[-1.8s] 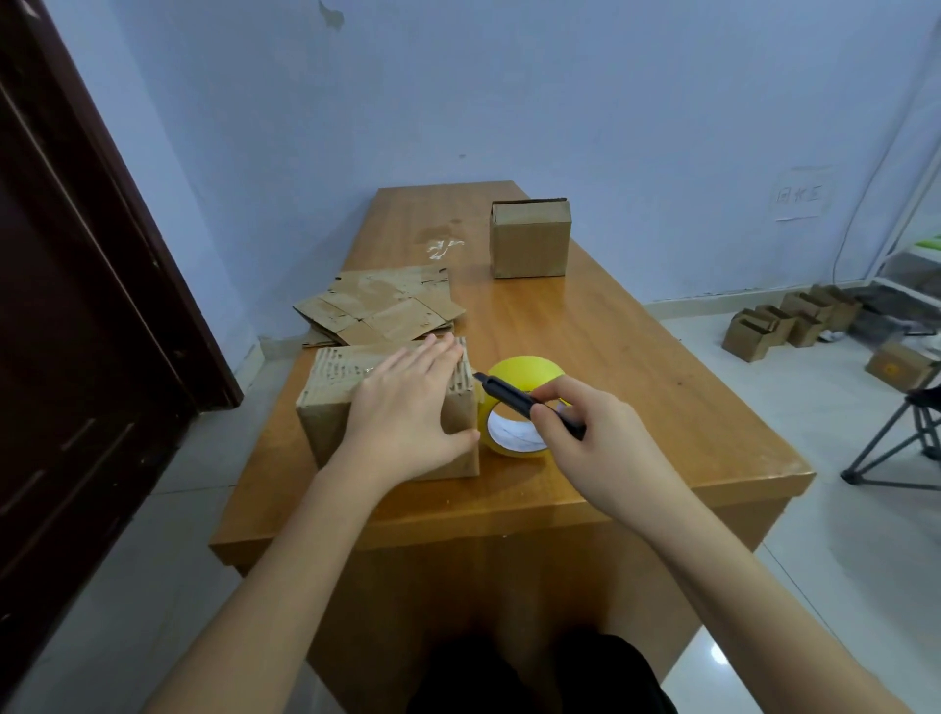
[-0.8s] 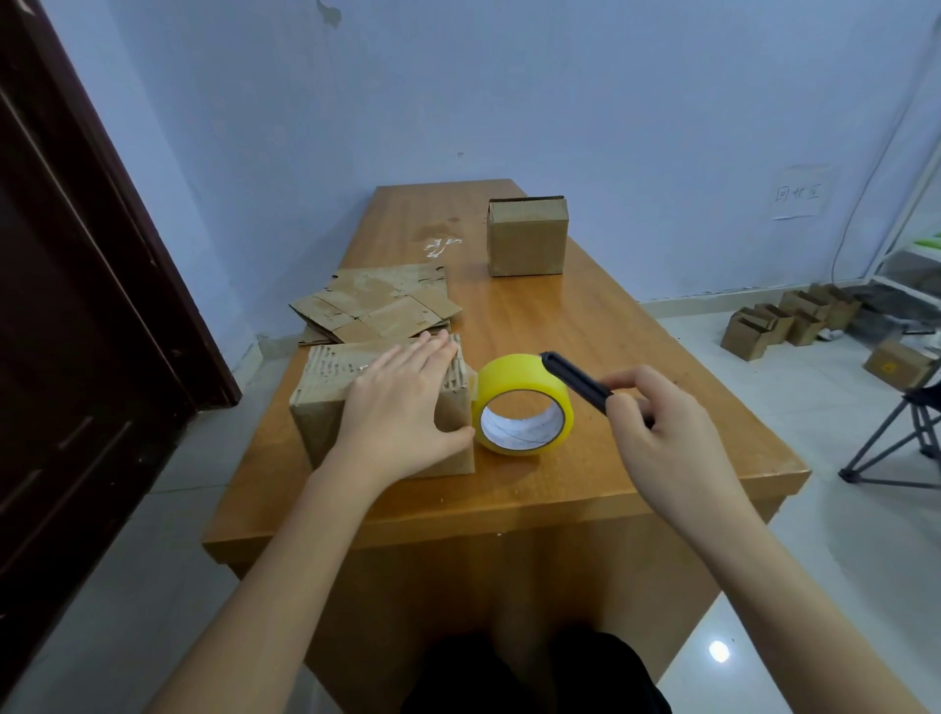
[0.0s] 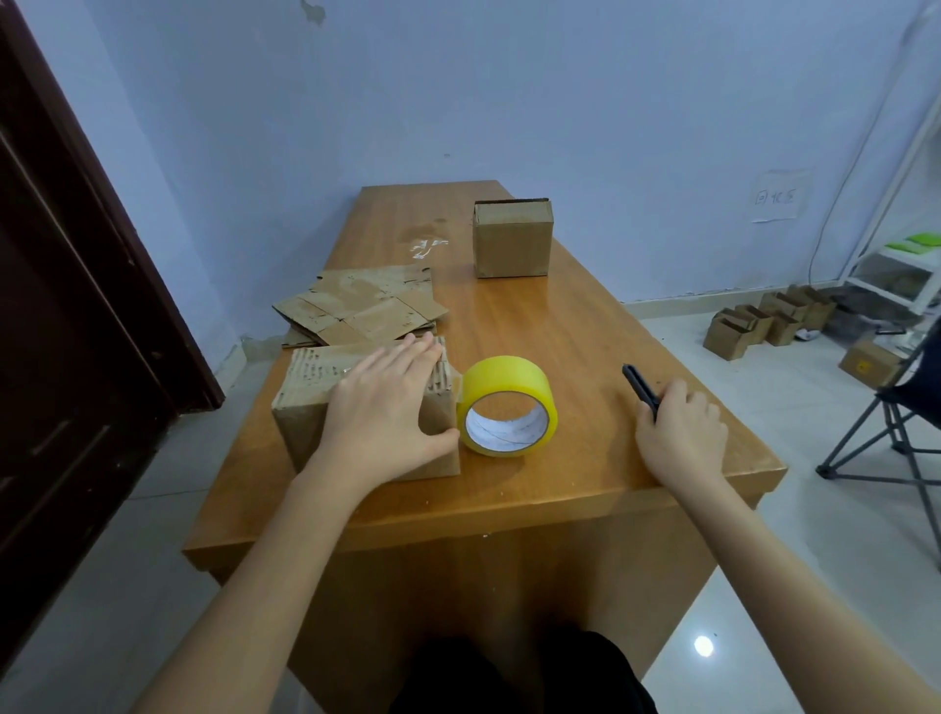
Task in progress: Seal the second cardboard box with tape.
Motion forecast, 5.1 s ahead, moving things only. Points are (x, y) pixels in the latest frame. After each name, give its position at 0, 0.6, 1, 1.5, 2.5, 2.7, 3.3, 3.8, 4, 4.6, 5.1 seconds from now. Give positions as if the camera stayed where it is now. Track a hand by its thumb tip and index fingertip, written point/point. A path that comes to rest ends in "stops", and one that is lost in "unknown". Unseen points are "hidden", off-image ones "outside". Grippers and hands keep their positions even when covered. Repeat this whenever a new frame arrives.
small brown cardboard box: (360, 411) (359, 410) (361, 412) (361, 412) (399, 412) (416, 410) (418, 410) (416, 409) (423, 408) (424, 410) (444, 392)
yellow tape roll: (507, 405) (507, 405) (506, 409) (515, 417) (628, 410) (633, 412) (597, 432) stops
black utility knife: (647, 395) hidden hidden hidden (661, 437) stops
left hand: (474, 411)/(451, 312) (474, 412)/(450, 313) (474, 414)/(448, 313) (476, 412)/(451, 312) (506, 410)/(479, 312) (514, 413)/(481, 310) (396, 374)/(385, 333) (373, 383)/(335, 352) (378, 407)/(325, 355) (407, 429)/(396, 376) (437, 420)/(436, 379)
right hand: (646, 399)/(664, 399) (520, 322)/(525, 298) (449, 379)/(449, 380) (459, 370)/(466, 375) (574, 424)/(573, 421) (551, 415)/(551, 384) (464, 373)/(454, 341) (479, 368)/(490, 335) (487, 360)/(488, 359) (461, 366)/(475, 360) (461, 340)/(460, 313)

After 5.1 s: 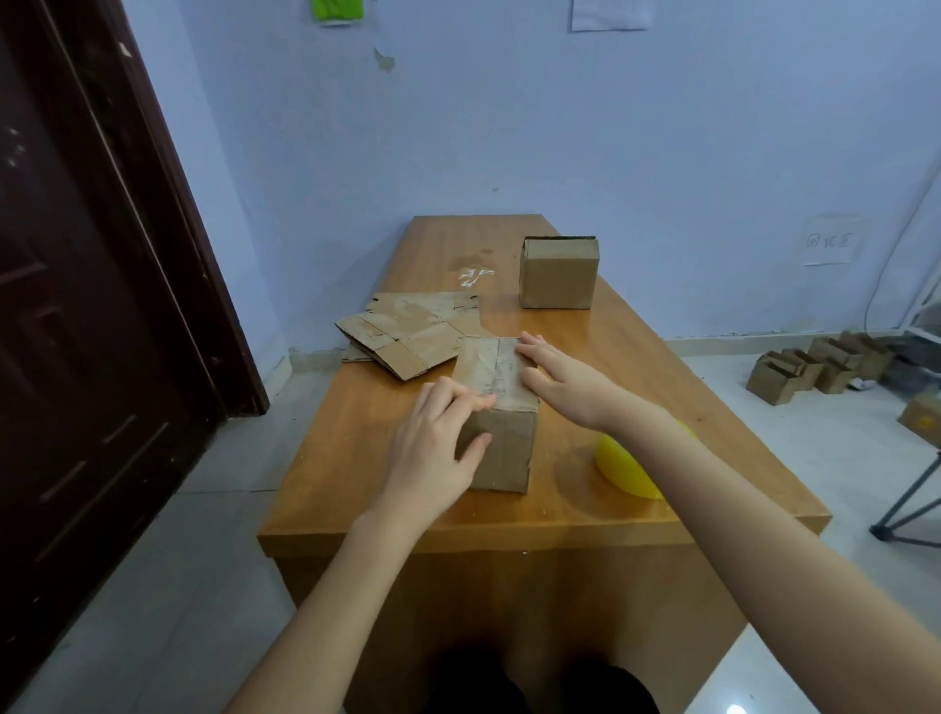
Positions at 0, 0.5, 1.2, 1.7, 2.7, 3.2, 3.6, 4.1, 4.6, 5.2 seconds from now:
small brown cardboard box: (496, 412) (501, 404) (504, 404) (498, 409) (520, 415) (511, 398) (516, 398) (504, 395) stops
yellow tape roll: (635, 462) (651, 455) (654, 379) (562, 383) (536, 372) (625, 395) (660, 418) (648, 401) (637, 389) (619, 384)
left hand: (489, 437)/(490, 400) (502, 430)/(500, 391) (492, 421)/(500, 401) (488, 370)/(514, 384) (466, 348)/(461, 372) (475, 341)/(462, 365) (491, 341)/(469, 373) (448, 332)/(427, 364) (454, 337)/(435, 368) (441, 344)/(430, 373)
right hand: (514, 366)/(513, 340) (637, 496)/(640, 391) (671, 343)/(603, 338) (588, 357)/(564, 346) (559, 368)/(565, 333) (653, 396)/(636, 367) (663, 367)/(639, 373) (605, 358)/(617, 380) (587, 369)/(602, 385) (567, 372)/(578, 388)

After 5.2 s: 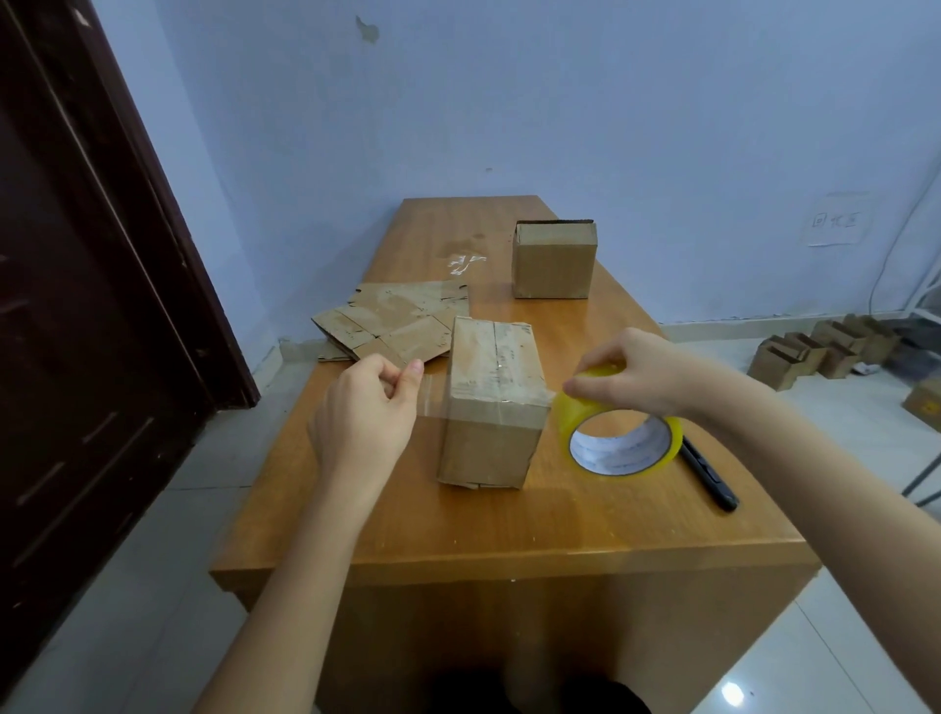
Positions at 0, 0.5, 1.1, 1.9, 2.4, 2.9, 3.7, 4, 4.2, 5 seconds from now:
small brown cardboard box: (494, 403) (494, 403) (494, 403) (462, 400) (442, 400) (442, 404) (448, 418) stops
yellow tape roll: (619, 423) (579, 422) (572, 432) (561, 438) (545, 429) (563, 454) (547, 460) (552, 453) (572, 465) (604, 480)
left hand: (415, 350)/(403, 384) (414, 383)/(421, 411) (401, 401)/(404, 393) (485, 432)/(499, 353) (476, 419)/(491, 349) (474, 452)/(484, 368) (462, 474)/(468, 396) (462, 467)/(466, 395) (463, 467)/(466, 393) (475, 441)/(470, 384)
right hand: (559, 381)/(571, 400) (517, 383)/(572, 390) (511, 387)/(562, 413) (511, 375)/(538, 395) (528, 403)/(551, 374) (530, 407)/(559, 392) (525, 405)/(542, 387) (533, 408)/(540, 377) (542, 418)/(548, 391) (554, 413)/(553, 404)

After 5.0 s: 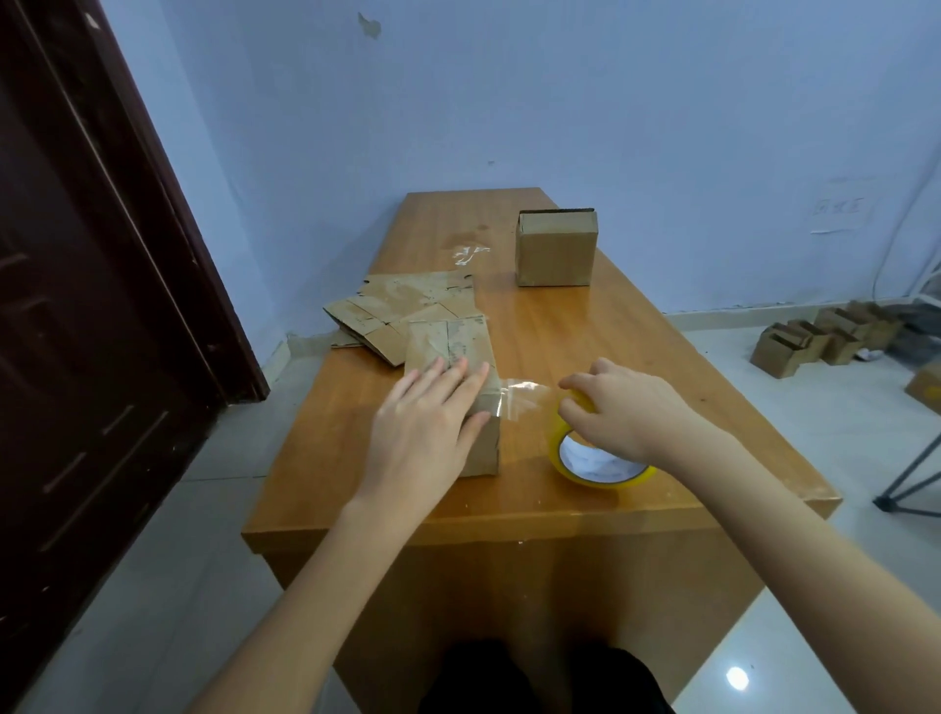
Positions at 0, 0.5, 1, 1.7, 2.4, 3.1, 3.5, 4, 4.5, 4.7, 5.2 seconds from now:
yellow tape roll: (603, 439) (576, 446) stops
black utility knife: (692, 434) (692, 434) (692, 434) (692, 434) (682, 422) (633, 376) (573, 416) (553, 420) (554, 488) (574, 470) (618, 398)
left hand: (484, 412)/(479, 360) (472, 428)/(479, 370) (472, 434)/(483, 372) (483, 399)/(484, 370) (483, 404)/(484, 372) (500, 413)/(498, 352) (495, 403)/(496, 343) (487, 396)/(500, 340) stops
right hand: (557, 386)/(556, 380) (503, 388)/(501, 330) (474, 442)/(503, 363) (490, 474)/(501, 382) (685, 428)/(696, 423) (646, 382)/(636, 404) (578, 400)/(578, 418) (557, 403)/(551, 434) (564, 466)/(599, 516) (588, 450)/(598, 488) (651, 396)/(615, 400)

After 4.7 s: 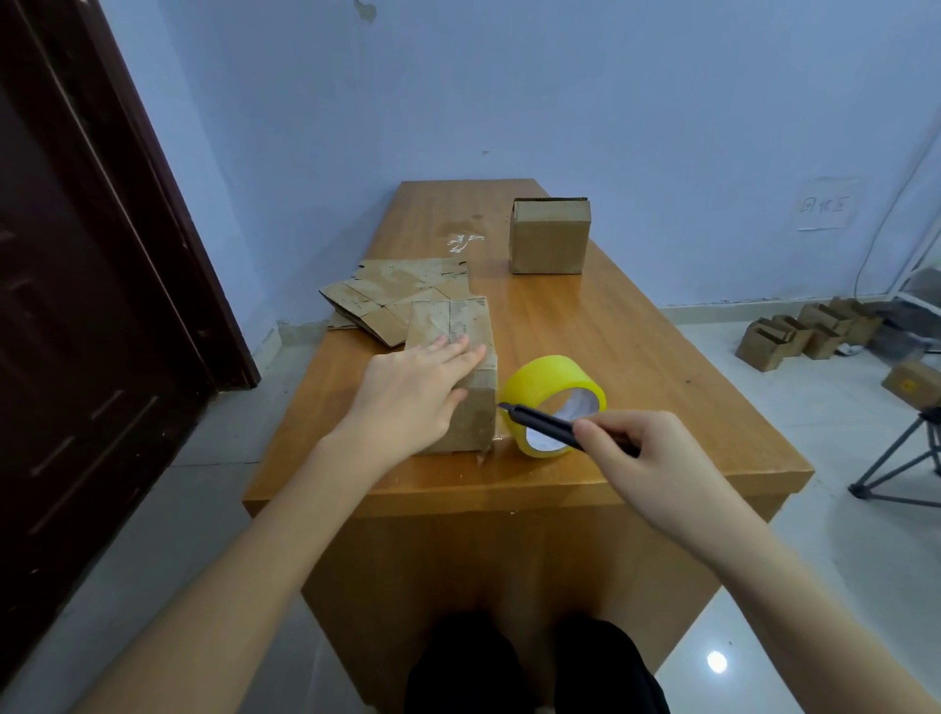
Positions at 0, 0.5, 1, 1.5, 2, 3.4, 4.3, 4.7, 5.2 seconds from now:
yellow tape roll: (553, 405) (553, 405) (553, 405) (553, 405) (559, 408) (595, 414) (614, 414) (649, 417) (635, 423)
black utility knife: (566, 431) (608, 364) (690, 365) (672, 405) hidden (687, 435) stops
left hand: (476, 369)/(499, 315) (480, 371)/(500, 317) (471, 388)/(483, 341) (479, 382)/(492, 327) (480, 377)/(497, 322) (469, 366)/(492, 322) (461, 380)/(483, 339) (465, 369)/(490, 322) (465, 367)/(490, 320)
right hand: (579, 418)/(587, 455) (639, 368)/(605, 371) (675, 368)/(685, 364) (676, 405)/(691, 410) (503, 364)/(504, 363) (538, 377)/(540, 386) (581, 384)/(583, 377) (567, 419)/(592, 372) (502, 376)/(497, 385)

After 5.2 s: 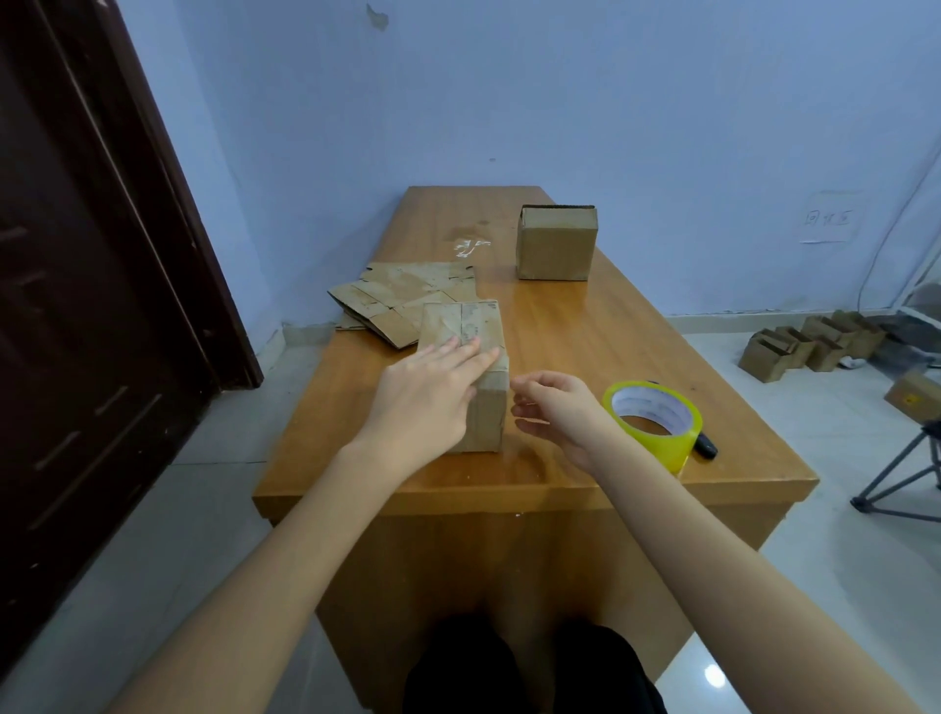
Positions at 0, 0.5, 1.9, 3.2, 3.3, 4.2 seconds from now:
left hand: (475, 369)/(501, 323) (473, 377)/(498, 333) (414, 404)/(472, 338) (450, 381)/(445, 368) (454, 387)/(446, 364) (437, 382)/(450, 366)
right hand: (511, 379)/(506, 387) (500, 394)/(504, 407) (533, 392)/(484, 363) (498, 383)/(487, 368) (501, 386)/(486, 363) (518, 373)/(488, 362)

